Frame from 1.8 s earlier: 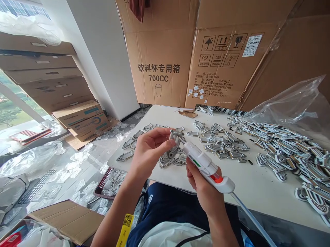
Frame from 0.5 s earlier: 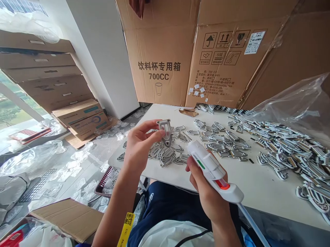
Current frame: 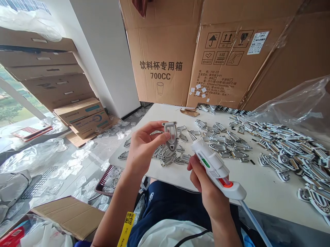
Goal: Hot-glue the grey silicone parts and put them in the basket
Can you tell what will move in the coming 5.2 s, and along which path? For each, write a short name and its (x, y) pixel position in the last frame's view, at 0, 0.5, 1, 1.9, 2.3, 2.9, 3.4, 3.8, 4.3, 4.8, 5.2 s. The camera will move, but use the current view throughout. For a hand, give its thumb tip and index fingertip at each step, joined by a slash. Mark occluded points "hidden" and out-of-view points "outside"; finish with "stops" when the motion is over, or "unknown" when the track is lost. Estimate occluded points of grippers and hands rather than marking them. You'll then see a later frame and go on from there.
white hot glue gun: (214, 167) (219, 159) (217, 153) (228, 154) (239, 153) (234, 150) (215, 155) (207, 163) (204, 162) (204, 164) (206, 160)
grey silicone part: (171, 134) (164, 128) (155, 129) hidden hidden hidden hidden hidden hidden hidden hidden
grey silicone part: (195, 133) (195, 133) (195, 133) (195, 133) (195, 133) (190, 131) (182, 129) (182, 129) stops
left hand: (170, 134)/(168, 125) (163, 129)/(160, 121) (157, 134)/(157, 129) (161, 139)/(161, 139) (186, 138)/(186, 138) unknown
right hand: (191, 156)/(192, 169) (198, 150)/(195, 162) (200, 147)/(197, 159) (208, 146)/(205, 158) (217, 144)/(215, 155) (215, 144)/(211, 155) (197, 149)/(194, 160) (189, 155)/(190, 170) (187, 154)/(190, 171) (189, 156)/(196, 177) (188, 152)/(188, 167)

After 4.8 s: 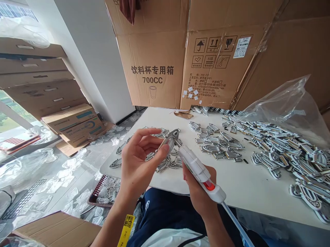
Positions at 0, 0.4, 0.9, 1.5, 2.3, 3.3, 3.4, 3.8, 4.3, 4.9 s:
white hot glue gun: (197, 169) (199, 164) (199, 163) (191, 164) (201, 168) (196, 171) (197, 170) (197, 172) (200, 171) (200, 168)
grey silicone part: (169, 140) (170, 139) (172, 137) (173, 137) (156, 136) (166, 146) stops
left hand: (170, 144)/(161, 133) (170, 143)/(160, 130) (168, 142)/(162, 134) (169, 139)/(161, 132) (165, 135)/(163, 130) (173, 143)/(170, 134) (173, 144)/(170, 135) (174, 145)/(171, 136) (175, 146)/(172, 137) (172, 145)/(169, 136)
right hand: (182, 161)/(190, 183) (181, 157)/(182, 173) (182, 156)/(187, 170) (178, 161)/(185, 170) (182, 162)/(187, 174) (177, 162)/(186, 179) (178, 162)/(186, 179) (178, 163)/(187, 183) (180, 164)/(187, 183) (181, 161)/(187, 179)

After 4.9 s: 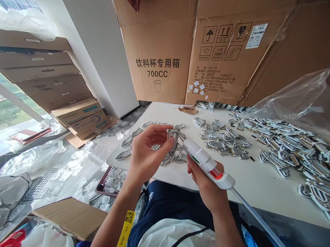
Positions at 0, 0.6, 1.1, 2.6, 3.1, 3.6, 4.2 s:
white hot glue gun: (205, 163) (201, 159) (211, 159) (209, 160) (207, 157) (189, 156) (191, 164)
grey silicone part: (173, 140) (175, 136) (161, 128) hidden hidden hidden hidden
grey silicone part: hidden hidden hidden hidden (178, 128) (165, 128) (168, 134)
left hand: (177, 138)/(174, 129) (176, 138)/(176, 129) (163, 128)/(160, 120) (212, 132)/(209, 131) (188, 131)/(186, 125) (167, 130)/(162, 121) (172, 138)/(168, 125)
right hand: (186, 155)/(191, 173) (186, 153)/(189, 165) (192, 155)/(194, 168) (191, 150)/(186, 166) (189, 150)/(185, 161) (174, 151)/(176, 168) (175, 155)/(177, 169)

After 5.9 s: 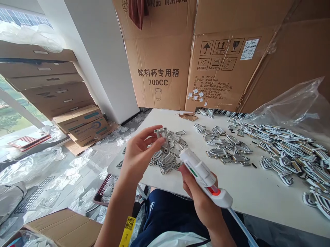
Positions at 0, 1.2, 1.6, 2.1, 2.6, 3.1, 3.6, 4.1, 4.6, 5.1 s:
white hot glue gun: hidden (195, 170) (197, 173) (198, 171) (192, 166) (225, 167) (227, 164) (223, 164) (215, 175) (219, 178)
grey silicone part: (162, 137) (172, 139) (173, 142) (172, 142) (172, 140) (148, 127) hidden hidden hidden hidden
left hand: (168, 139)/(163, 128) (173, 144)/(170, 134) (174, 146)/(173, 137) (174, 147)/(172, 138) (168, 144)/(173, 139) (148, 131)/(145, 124) (156, 134)/(155, 133) (155, 135)/(155, 135) (190, 143)/(193, 142) (216, 160)/(221, 156)

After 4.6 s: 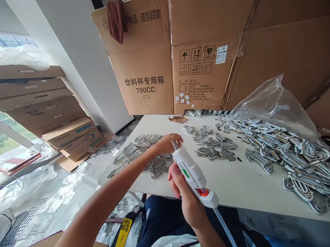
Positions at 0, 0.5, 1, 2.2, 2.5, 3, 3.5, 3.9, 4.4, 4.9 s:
white hot glue gun: (192, 174) (197, 177) (188, 173) (182, 174) (184, 173) (187, 174) (186, 172) (189, 173) (191, 173) (183, 174)
grey silicone part: hidden hidden (181, 149) (152, 149) (152, 150) (152, 152) (148, 154) (149, 143) (150, 144) (154, 146)
left hand: (179, 146)/(183, 145) (205, 159)/(209, 156) (182, 158)/(177, 154) (155, 151)/(156, 146) (155, 153)/(156, 146) (155, 155)/(158, 150) (151, 153)/(157, 146) (153, 145)/(152, 143) (155, 146)/(156, 145) (156, 148)/(148, 141)
right hand: (172, 167)/(171, 180) (175, 167)/(174, 180) (170, 166)/(171, 180) (163, 167)/(169, 183) (165, 167)/(171, 185) (168, 168)/(173, 189) (168, 165)/(169, 179) (168, 167)/(168, 180) (169, 167)/(170, 183) (165, 170)/(166, 184)

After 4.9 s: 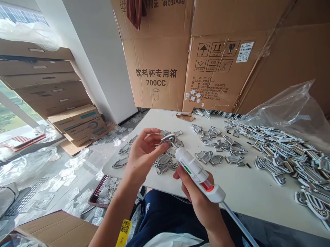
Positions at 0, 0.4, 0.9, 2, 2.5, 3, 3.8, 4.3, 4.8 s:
white hot glue gun: (196, 172) (195, 172) (195, 174) (205, 170) (187, 184) (194, 177) (203, 167) (198, 171) (199, 172)
grey silicone part: (168, 140) (168, 142) (169, 143) (163, 135) hidden hidden hidden hidden hidden
grey silicone part: (204, 157) (204, 157) (204, 157) (204, 157) (204, 157) (208, 154) (171, 138) (165, 141) (169, 145)
left hand: (172, 143)/(161, 133) (172, 145)/(160, 133) (172, 146)/(159, 133) (166, 137)/(156, 126) (188, 148)/(191, 143) (213, 152)/(206, 154) (177, 140)/(171, 144) (173, 145)/(170, 148) (178, 152)/(172, 156)
right hand: (178, 166)/(176, 180) (176, 165)/(178, 182) (177, 165)/(185, 189) (184, 161)/(179, 168) (173, 174)/(175, 189) unknown

